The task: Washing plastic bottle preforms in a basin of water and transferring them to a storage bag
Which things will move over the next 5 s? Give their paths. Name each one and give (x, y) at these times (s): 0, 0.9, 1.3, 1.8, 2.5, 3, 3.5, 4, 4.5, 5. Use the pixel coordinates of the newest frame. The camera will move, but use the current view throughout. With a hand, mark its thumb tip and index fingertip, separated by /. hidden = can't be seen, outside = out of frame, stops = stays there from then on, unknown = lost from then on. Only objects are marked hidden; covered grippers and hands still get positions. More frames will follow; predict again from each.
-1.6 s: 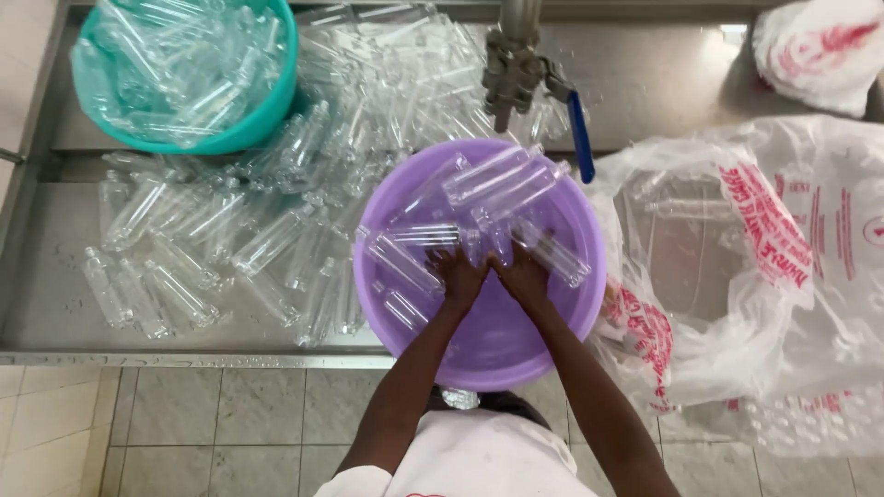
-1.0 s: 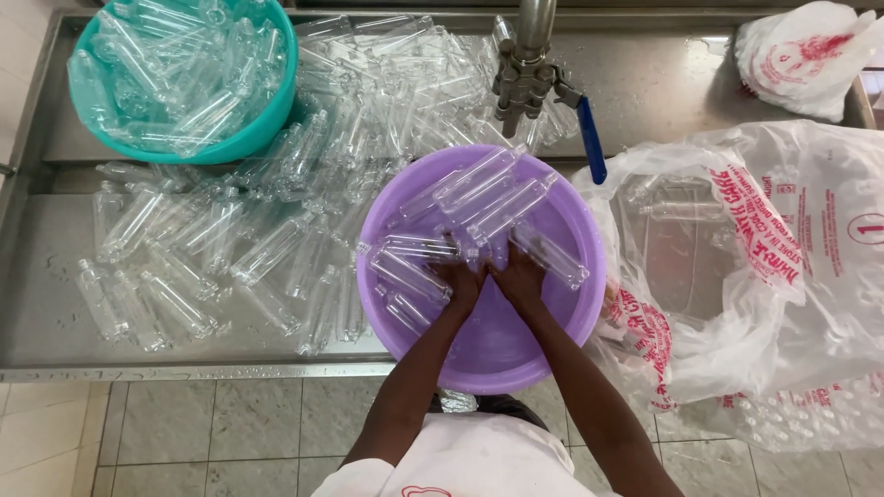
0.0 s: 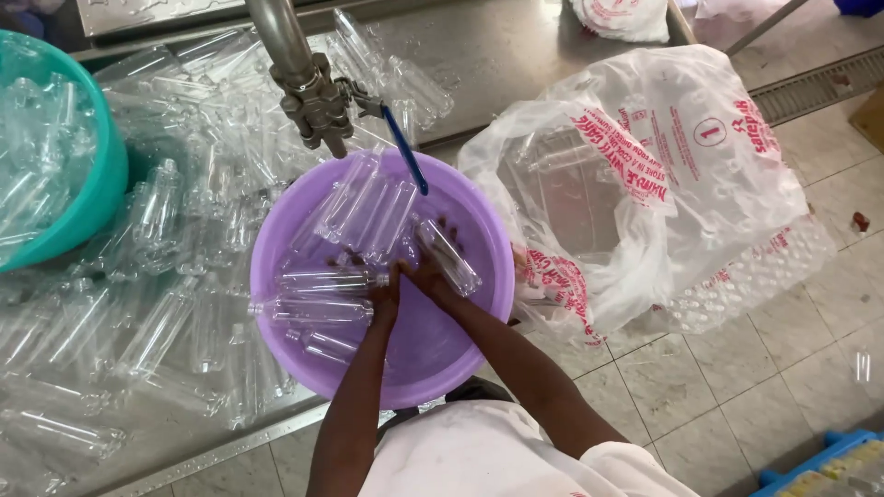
bunch of clear plastic bottles: (398, 254) (393, 255) (392, 254) (395, 258) (423, 322) (418, 293) (411, 301) (347, 345) (331, 346) (354, 354)
left hand: (398, 247)/(372, 257) (392, 272)/(386, 270) (392, 245)/(371, 260) (400, 263)/(383, 263) (382, 294)/(357, 294) (399, 275)/(351, 286) (387, 293)/(340, 289) (311, 334)/(306, 306) (285, 334)/(281, 308) (331, 343)/(310, 305)
right hand: (387, 261)/(408, 220) (387, 259)/(405, 222) (387, 256)/(405, 222) (388, 258)/(407, 225) (430, 285)/(434, 260) (458, 265)/(443, 263) (431, 274)/(435, 272) (379, 332)/(385, 317) (366, 351)/(385, 324) (424, 367)/(392, 366)

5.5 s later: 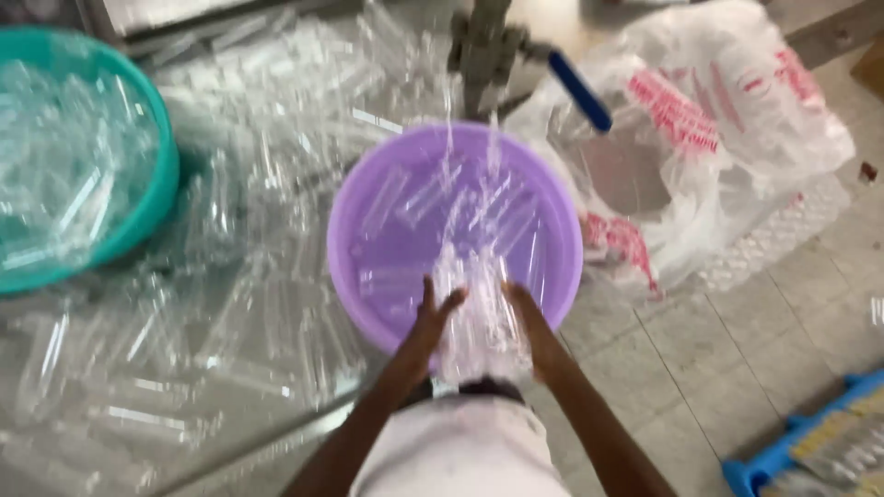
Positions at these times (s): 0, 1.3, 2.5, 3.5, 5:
bunch of clear plastic bottles: (481, 318) (341, 329) hidden hidden hidden
bunch of clear plastic bottles: hidden hidden (453, 280) (453, 280) (473, 248)
left hand: (470, 316)/(427, 283) (284, 325)/(304, 310) (440, 256)/(443, 236) (409, 296)/(371, 310) (449, 271)/(421, 229)
right hand: (515, 290)/(509, 295) (403, 282)/(396, 274) (516, 270)/(547, 243) (476, 258)/(496, 208) (483, 249)/(513, 211)

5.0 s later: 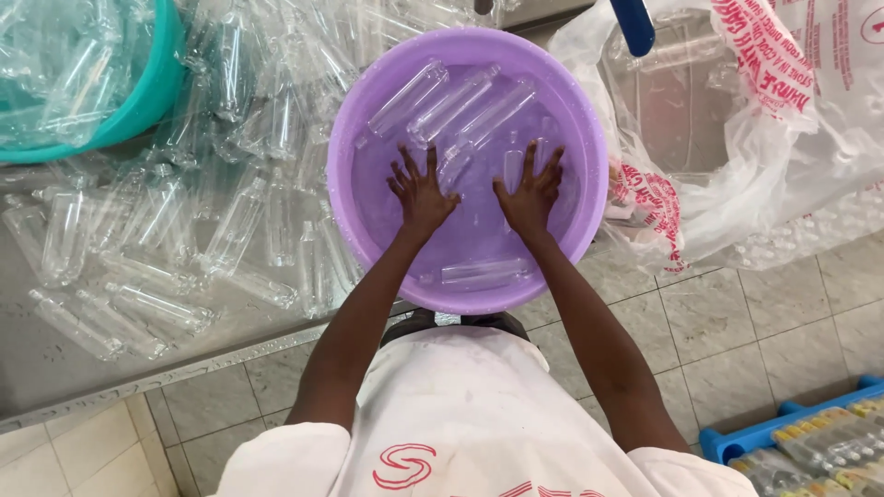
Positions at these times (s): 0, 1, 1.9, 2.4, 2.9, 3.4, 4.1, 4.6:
bunch of clear plastic bottles: (477, 177) (473, 183) (493, 185) (502, 177) (486, 162) (479, 170) (486, 179) (511, 216)
left hand: (455, 197)/(430, 145) (464, 174)/(430, 145) (473, 164)/(434, 127) (499, 181)/(456, 152) (472, 154)/(439, 119) (459, 154)/(451, 150) (470, 172)/(429, 165) (481, 216)/(448, 186)
right hand: (493, 179)/(535, 140) (468, 181)/(504, 144) (474, 171)/(517, 134) (484, 165)/(528, 148) (478, 155)/(506, 128) (479, 154)/(490, 148) (503, 173)/(509, 162) (530, 208)/(516, 204)

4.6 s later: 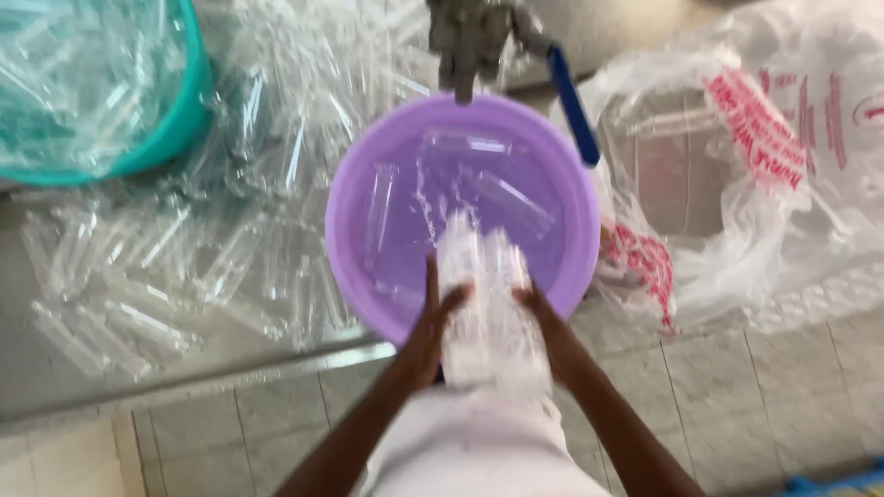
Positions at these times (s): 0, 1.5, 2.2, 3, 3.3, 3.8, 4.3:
bunch of clear plastic bottles: (489, 311) (442, 319) (450, 342) (458, 313) (418, 305) (355, 305) (252, 181)
left hand: (464, 298)/(439, 257) (400, 298)/(385, 252) (427, 323)/(411, 257) (386, 326)/(361, 264) (314, 357)/(317, 274) (229, 276)/(306, 258) (228, 164)/(193, 154)
right hand: (517, 288)/(507, 276) (454, 333)/(463, 317) (471, 316)/(486, 301) (525, 289)/(478, 272) (490, 301)/(442, 276) (382, 323)/(369, 274) (237, 156)/(242, 88)

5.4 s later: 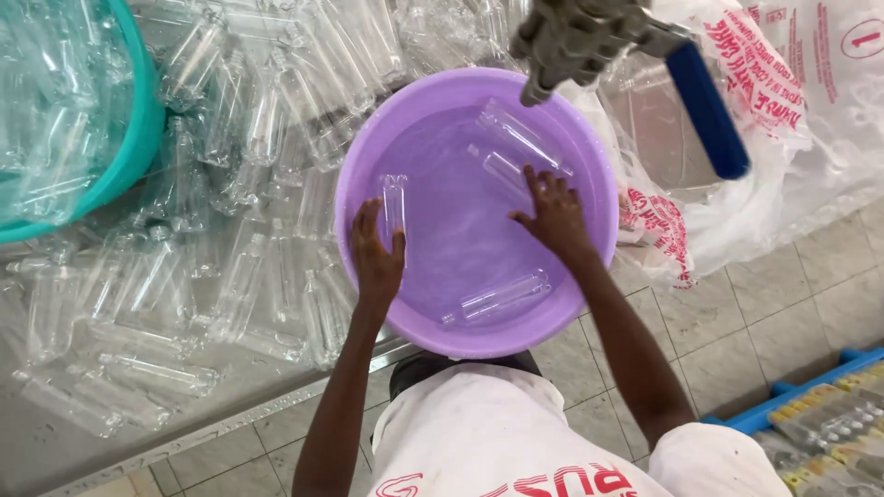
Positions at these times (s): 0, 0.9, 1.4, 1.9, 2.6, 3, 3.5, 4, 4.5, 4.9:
bunch of clear plastic bottles: (518, 155) (527, 153) (542, 172) (495, 183) (485, 204) (470, 194) (466, 186) stops
left hand: (405, 235)/(381, 201) (512, 316)/(500, 264) (452, 237)/(419, 207) (431, 249)/(462, 202) (494, 240)/(429, 212) (476, 223)/(445, 190) (472, 204)/(436, 181) stops
right hand: (515, 217)/(529, 171) (572, 168)/(539, 155) (545, 177)/(552, 160) (505, 224)/(533, 169) (486, 200)/(512, 159) (477, 205)/(506, 162) (475, 200)/(501, 164) stops

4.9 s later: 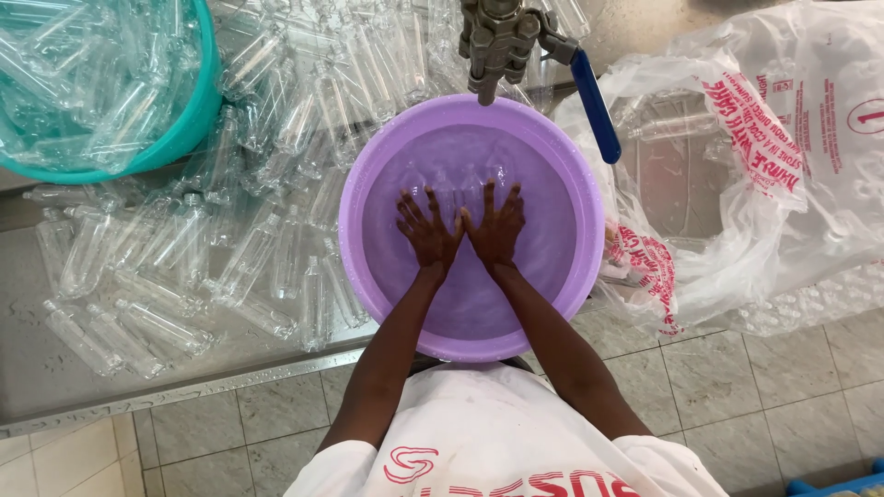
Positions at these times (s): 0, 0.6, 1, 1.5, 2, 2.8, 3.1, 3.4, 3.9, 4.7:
bunch of clear plastic bottles: (459, 199) (460, 200) (461, 196) (463, 196) (459, 196) (461, 197) (460, 218) (465, 238) (478, 281) (457, 264)
left hand: (460, 212)/(427, 187) (461, 212)/(426, 187) (463, 212)/(427, 186) (463, 214)/(428, 184) (462, 215)/(427, 185) (461, 214)/(429, 180) (443, 197)/(423, 184) (445, 222)/(423, 210) (458, 255)/(433, 238) (440, 264)/(402, 237)
right hand: (461, 209)/(491, 180) (462, 208)/(491, 179) (463, 209)/(492, 179) (465, 207)/(494, 179) (463, 209)/(493, 180) (463, 211)/(496, 176) (466, 201)/(503, 177) (474, 213)/(500, 200) (507, 262)/(515, 261) (488, 273)/(505, 257)

